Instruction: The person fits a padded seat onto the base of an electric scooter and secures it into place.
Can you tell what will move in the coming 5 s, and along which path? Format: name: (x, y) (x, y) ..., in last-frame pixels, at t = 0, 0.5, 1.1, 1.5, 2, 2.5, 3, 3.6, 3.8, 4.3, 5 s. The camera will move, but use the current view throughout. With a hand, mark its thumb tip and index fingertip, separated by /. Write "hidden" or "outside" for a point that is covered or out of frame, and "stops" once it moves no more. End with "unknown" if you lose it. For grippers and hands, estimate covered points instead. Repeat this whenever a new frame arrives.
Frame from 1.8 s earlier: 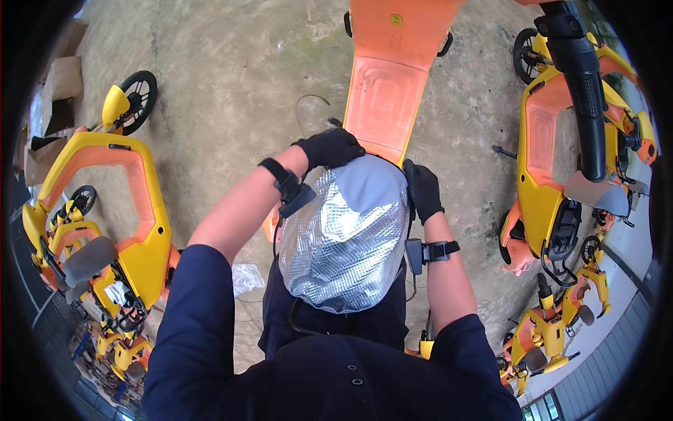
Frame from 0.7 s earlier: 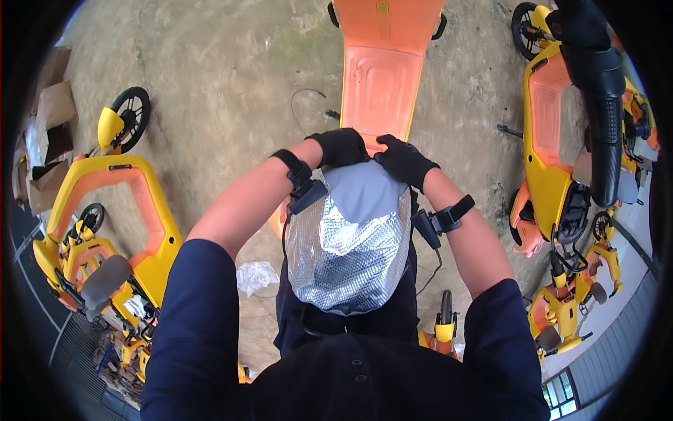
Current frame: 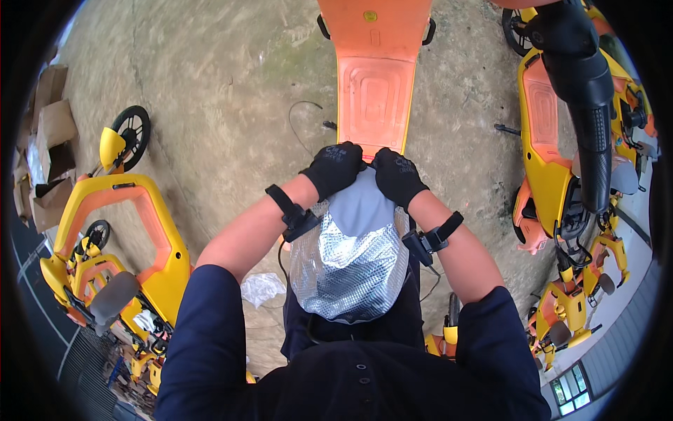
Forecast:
left hand: (361, 165)/(354, 162) (360, 159)/(352, 158) (363, 160)/(353, 166) (360, 171)/(356, 168) (360, 172)/(338, 173) (356, 166)/(337, 174) (350, 166)/(335, 177) (357, 168)/(333, 165) (341, 169)/(327, 169) (296, 165)/(295, 176) (311, 197)/(315, 193)
right hand: (377, 165)/(379, 161) (366, 164)/(371, 163) (365, 150)/(370, 162) (361, 157)/(368, 167) (356, 159)/(368, 169) (370, 164)/(378, 171) (372, 173)/(375, 173) (397, 181)/(400, 174) (394, 205)/(392, 201) (394, 229)/(395, 220) (420, 193)/(417, 207)

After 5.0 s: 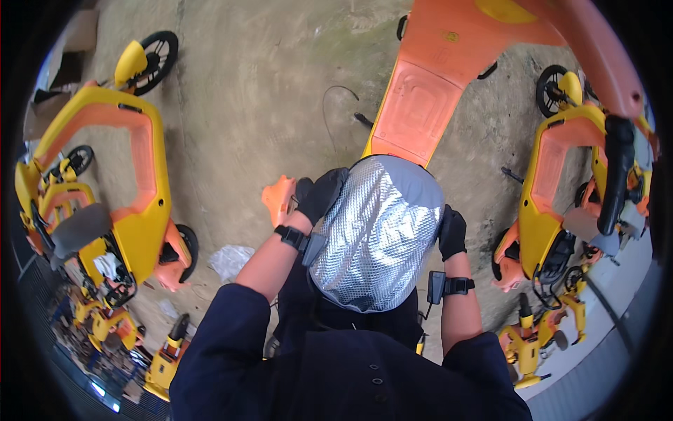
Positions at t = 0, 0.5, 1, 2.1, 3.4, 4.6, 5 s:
left hand: (342, 177)/(345, 175) (333, 203)/(338, 202) (368, 167)/(366, 172) (365, 171)/(368, 174) (366, 177)/(368, 179) (383, 171)/(381, 153) (421, 195)/(428, 197)
right hand: (445, 205)/(438, 217) (452, 208)/(449, 215) (390, 148)/(389, 142) (374, 157)/(376, 158) (374, 167)/(374, 168) (431, 209)/(431, 212) (418, 203)/(416, 206)

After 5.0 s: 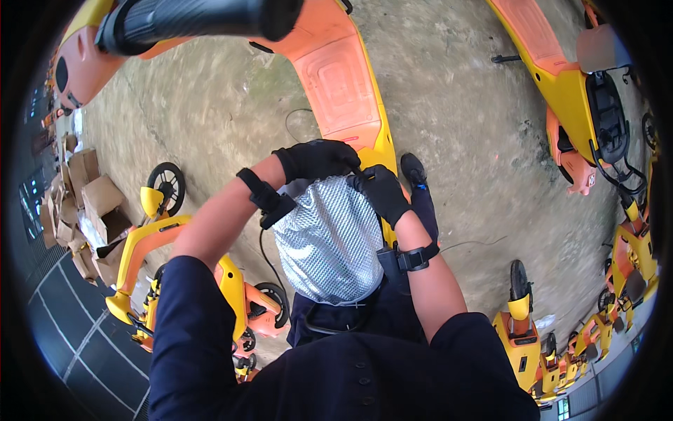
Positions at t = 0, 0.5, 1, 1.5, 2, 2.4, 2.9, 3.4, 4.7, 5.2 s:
padded scooter seat with silver cover: (328, 236) (322, 234) (322, 228) (322, 229) (324, 229) (326, 227) (328, 230) (341, 223) (337, 225) (347, 221)
left hand: (345, 172)/(358, 167) (346, 176)/(350, 173) (356, 174)/(349, 172) (365, 174)/(355, 172) (281, 159)/(290, 154) (318, 167)/(323, 157) (266, 200)/(279, 203) (290, 209)/(304, 206) (300, 185)/(324, 194) (296, 183)/(312, 190)
right hand: (352, 179)/(364, 180) (361, 179)/(360, 180) (361, 174)/(363, 178) (370, 172)/(371, 175) (372, 167)/(377, 174) (346, 179)/(352, 163) (375, 232)/(385, 214) (380, 201)/(387, 182) (338, 181)/(339, 148) unknown

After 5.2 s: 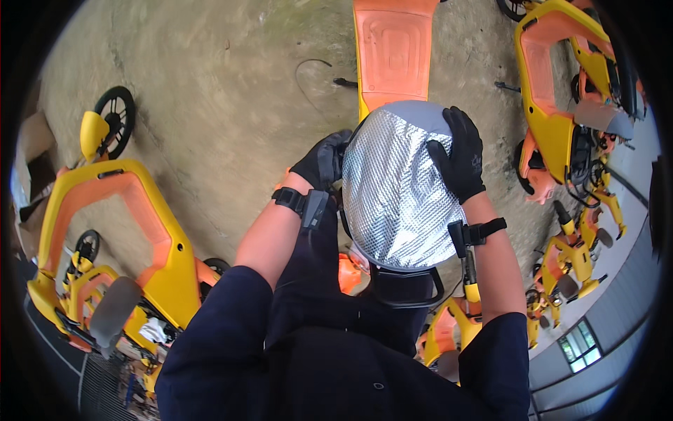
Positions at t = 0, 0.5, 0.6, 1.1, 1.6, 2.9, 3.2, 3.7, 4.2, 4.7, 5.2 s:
padded scooter seat with silver cover: (403, 186) (403, 187) (392, 185) (396, 173) (393, 168) (413, 182) (410, 182) (414, 184) (415, 188) (413, 185) (408, 179)
left hand: (346, 133)/(361, 146) (351, 129)/(349, 150) (340, 127)/(338, 148) (348, 119)/(345, 136) (352, 101)/(364, 120) (373, 124)/(363, 143) (370, 135)/(359, 142) (369, 127)/(362, 136) (364, 129)/(357, 137) (372, 137)/(402, 111) (373, 141)/(403, 114)

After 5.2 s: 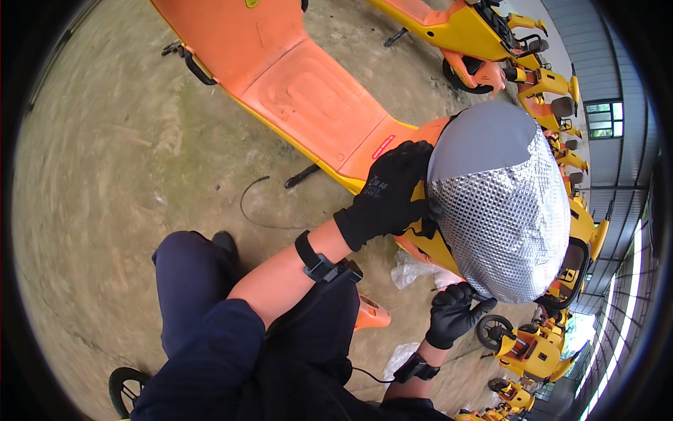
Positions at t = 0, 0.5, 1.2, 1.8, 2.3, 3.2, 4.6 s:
padded scooter seat with silver cover: (497, 200) (498, 198) (492, 198) (528, 199) (457, 79) (352, 49) (302, 19)
left hand: (429, 205)/(432, 147) (443, 226)/(429, 144) (435, 220)/(426, 140) (435, 206)/(430, 154) (381, 212)/(380, 195) (367, 379)/(382, 353) (431, 103)/(413, 87)
right hand: (495, 300)/(477, 292) (484, 284)/(472, 266) (510, 298)/(513, 283) (549, 302)/(574, 302) (507, 324)/(576, 246) (387, 236)/(350, 241) (319, 201)/(294, 189)

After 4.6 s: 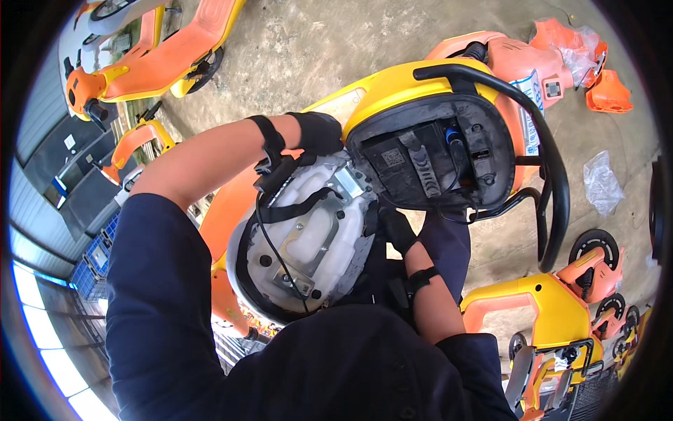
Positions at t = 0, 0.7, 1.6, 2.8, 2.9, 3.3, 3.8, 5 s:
padded scooter seat with silver cover: (305, 234) (295, 245) (307, 242) (299, 243) (300, 243) (301, 241) (300, 242) (384, 209)
left hand: (338, 148)/(327, 146) (386, 215)/(396, 211) (306, 169)/(289, 173) (292, 214)/(267, 214) (294, 212)/(269, 213) (299, 214)/(266, 213) (288, 206)/(263, 210) (379, 190)/(391, 184)
right hand: (377, 210)/(371, 208) (361, 216)/(359, 208) (332, 129)/(327, 153) (324, 144)/(323, 167) (319, 144)/(318, 172) (298, 162)/(309, 186) (311, 196)/(316, 213) (475, 214)/(497, 184)

